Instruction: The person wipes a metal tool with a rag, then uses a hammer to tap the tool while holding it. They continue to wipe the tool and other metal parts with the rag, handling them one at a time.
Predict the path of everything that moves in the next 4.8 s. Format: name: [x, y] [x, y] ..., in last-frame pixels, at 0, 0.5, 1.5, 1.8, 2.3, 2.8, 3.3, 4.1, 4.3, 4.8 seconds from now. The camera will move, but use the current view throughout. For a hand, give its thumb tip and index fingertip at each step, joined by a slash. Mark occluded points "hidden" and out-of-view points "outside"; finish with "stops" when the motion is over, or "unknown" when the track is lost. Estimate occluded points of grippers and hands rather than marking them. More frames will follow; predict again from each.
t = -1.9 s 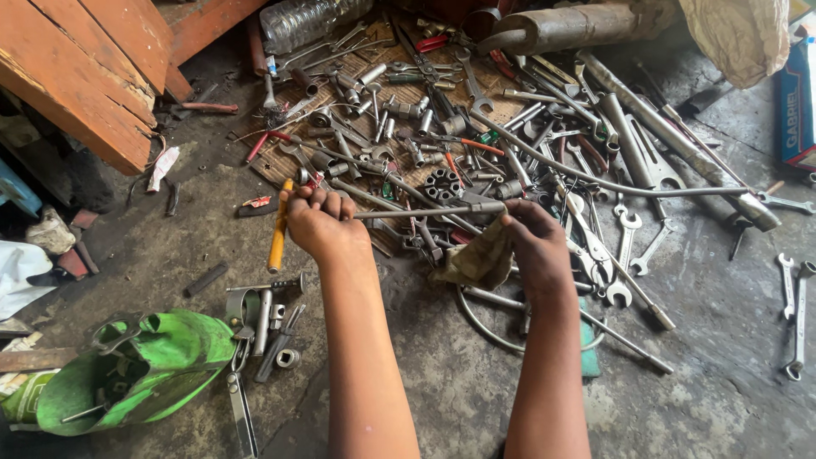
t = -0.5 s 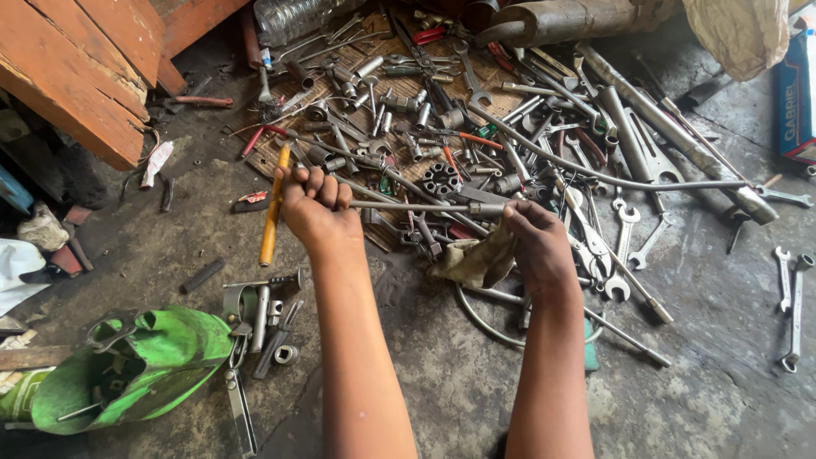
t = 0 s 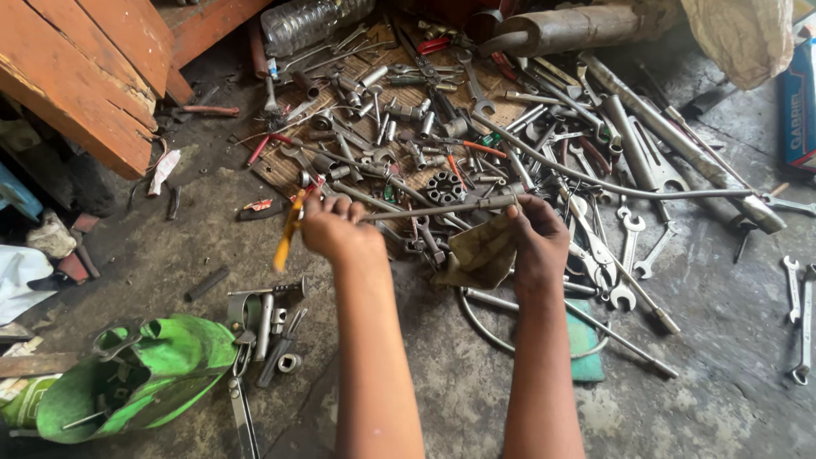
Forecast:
yellow T-handle socket wrench: [389, 215] [368, 158] [365, 168] [371, 155] [375, 153] [382, 142] [391, 144] [411, 146] [405, 160] [406, 144]
dirty olive-brown rag: [482, 252] [469, 250] [466, 248] [469, 247] [470, 246] [476, 245] [479, 247] stops
left hand: [306, 198]/[318, 197] [374, 154]/[387, 152] [377, 153]/[377, 148] [382, 146]/[386, 134] [387, 155]/[390, 135] [407, 145]/[415, 136] [417, 140]/[418, 136] [430, 139]/[447, 137] [427, 138]/[432, 151] [420, 143]/[417, 149]
right hand: [510, 211]/[511, 202] [501, 205]/[499, 203] [504, 202]/[499, 198] [504, 202]/[500, 196] [507, 200]/[504, 195] [520, 199]/[515, 195] [528, 203]/[522, 201] stops

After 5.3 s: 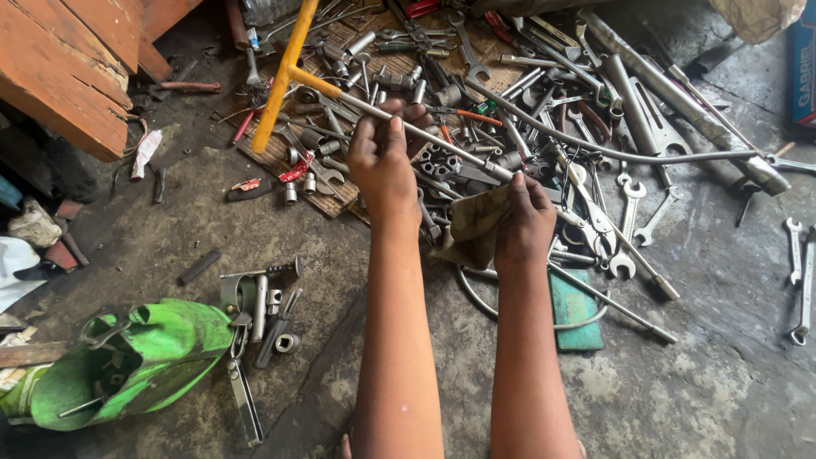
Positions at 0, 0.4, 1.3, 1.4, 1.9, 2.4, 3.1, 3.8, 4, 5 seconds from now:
yellow T-handle socket wrench: [389, 119] [391, 139] [403, 122] [399, 128] [396, 133] [396, 131] [388, 143] [393, 142] [394, 134] [403, 135]
left hand: [396, 116]/[400, 103] [394, 122]/[402, 126] [403, 119]/[402, 114] [398, 109]/[390, 120] [403, 120]/[406, 124] [394, 122]/[395, 119] [379, 121]/[376, 136] [383, 117]/[384, 103] [383, 127]/[384, 107] [403, 128]/[407, 116]

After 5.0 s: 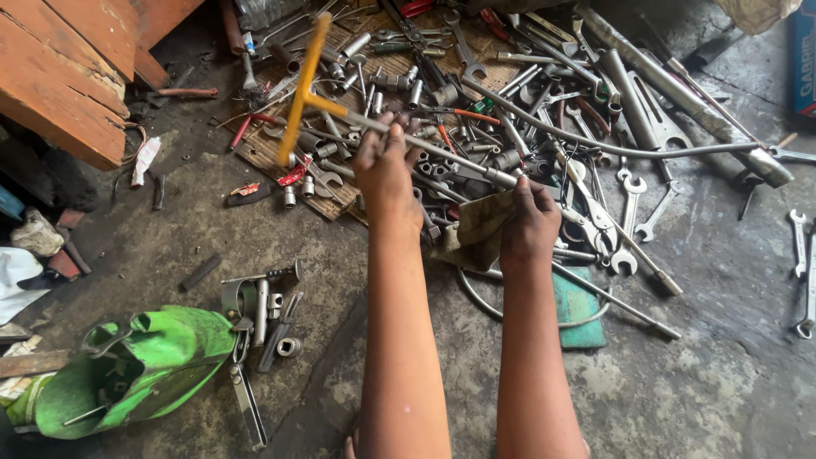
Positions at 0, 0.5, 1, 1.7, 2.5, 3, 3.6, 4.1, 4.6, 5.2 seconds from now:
yellow T-handle socket wrench: [398, 135] [399, 146] [375, 150] [340, 180] [353, 190] [316, 225] [287, 325] stops
dirty olive-brown rag: [478, 231] [481, 229] [481, 226] [480, 222] [477, 225] [473, 229] [456, 231] [478, 205] [483, 231] [471, 224]
left hand: [396, 129]/[400, 116] [405, 119]/[406, 130] [359, 121]/[372, 143] [302, 175]/[314, 175] [334, 188]/[333, 188] [286, 222]/[298, 222] [263, 293]/[224, 300] [482, 176]/[471, 171] [500, 206]/[487, 205] [456, 140]/[474, 164]
right hand: [526, 181]/[519, 184] [535, 180]/[526, 184] [535, 180]/[529, 180] [536, 177]/[530, 180] [536, 180]/[529, 182] [519, 183]/[510, 182] [498, 189]/[491, 191] [474, 192]/[479, 174] [523, 175]/[517, 180] [555, 149]/[559, 147]

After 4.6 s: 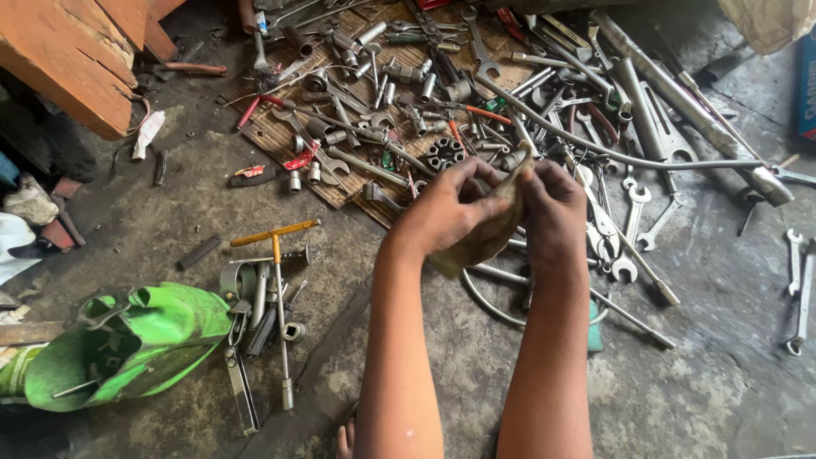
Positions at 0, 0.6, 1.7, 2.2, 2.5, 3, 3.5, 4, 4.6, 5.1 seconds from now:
dirty olive-brown rag: [487, 223] [477, 214] [525, 223] [618, 266] [587, 257] [580, 259] [552, 242] [532, 247] [553, 235] [553, 241]
dark double-ended socket spanner: [425, 205] [425, 205] [425, 205] [425, 205] [433, 201] [490, 195] [522, 179] [547, 170] [566, 169] [561, 161]
left hand: [506, 198]/[493, 197] [467, 128]/[483, 154] [669, 336]/[668, 326] [413, 180]/[412, 184] [453, 214]/[438, 224] [475, 215]/[487, 217] [486, 195]/[505, 194] [507, 183]/[514, 181] [527, 178]/[542, 190] [525, 194]/[528, 170]
right hand: [530, 169]/[523, 173] [564, 144]/[568, 142] [540, 207]/[528, 214] [574, 198]/[580, 212] [557, 205]/[569, 222] [543, 201]/[561, 219] [521, 181]/[531, 176] [528, 184]/[528, 177] [556, 173]/[550, 166] [524, 182]/[529, 170]

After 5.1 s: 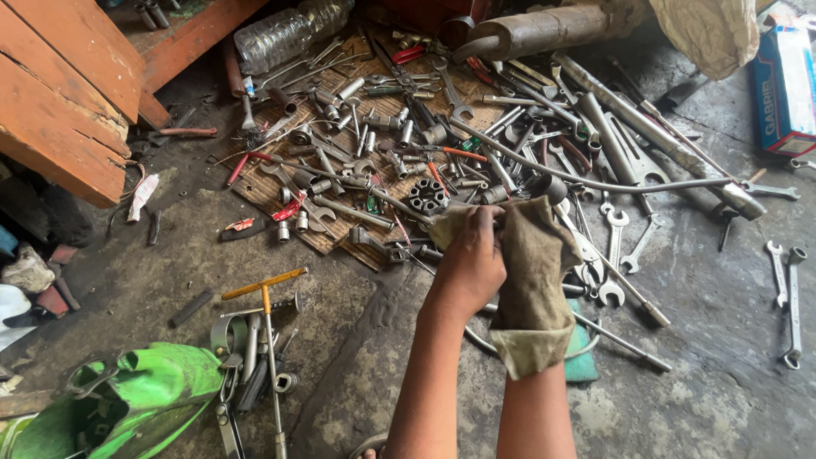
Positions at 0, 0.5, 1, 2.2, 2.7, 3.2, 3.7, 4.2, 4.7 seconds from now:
dirty olive-brown rag: [530, 278] [534, 277] [536, 273] [557, 270] [574, 261] [519, 275] [516, 266] [524, 262] [528, 257]
dark double-ended socket spanner: [523, 204] [528, 205] [532, 218] [516, 225] [460, 207] [457, 218] [480, 220] [505, 221] [501, 235]
left hand: [495, 236]/[496, 214] [514, 222]/[508, 219] [520, 231]/[521, 217] [497, 236]/[495, 233] [435, 216]/[462, 232] [423, 203]/[449, 234] [474, 193]/[462, 245] [488, 221]/[483, 231] [466, 203]/[475, 222]
right hand: [497, 223]/[501, 212] [539, 211]/[521, 207] [510, 221]/[509, 214] [536, 204]/[539, 209] [542, 221]/[556, 222] [475, 231]/[480, 216] [478, 211]/[489, 201] [501, 213]/[502, 213] [517, 196]/[525, 190]

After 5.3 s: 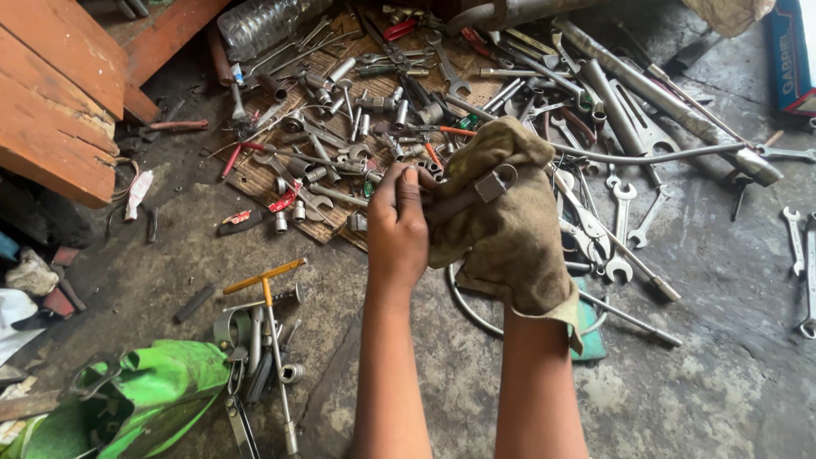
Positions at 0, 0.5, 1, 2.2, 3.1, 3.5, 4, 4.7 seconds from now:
dirty olive-brown rag: [513, 229] [536, 240] [523, 243] [487, 221] [486, 226] [489, 227] [499, 231] [488, 235]
dark double-ended socket spanner: [462, 199] [522, 195] [473, 206] [422, 179] [410, 196] [411, 194] [435, 199] [437, 187]
left hand: [412, 170]/[433, 187] [491, 180]/[496, 188] [438, 169]/[440, 192] [367, 180]/[401, 185] [361, 180]/[392, 198] [370, 184]/[395, 194] [399, 188]/[424, 194] [382, 204]/[402, 205]
right hand: [490, 157]/[479, 152] [505, 184]/[505, 170] [479, 201]/[469, 193] [477, 158]/[473, 130] [449, 181]/[446, 167] [448, 176]/[443, 164] [457, 183]/[455, 173] [446, 186]/[446, 178]

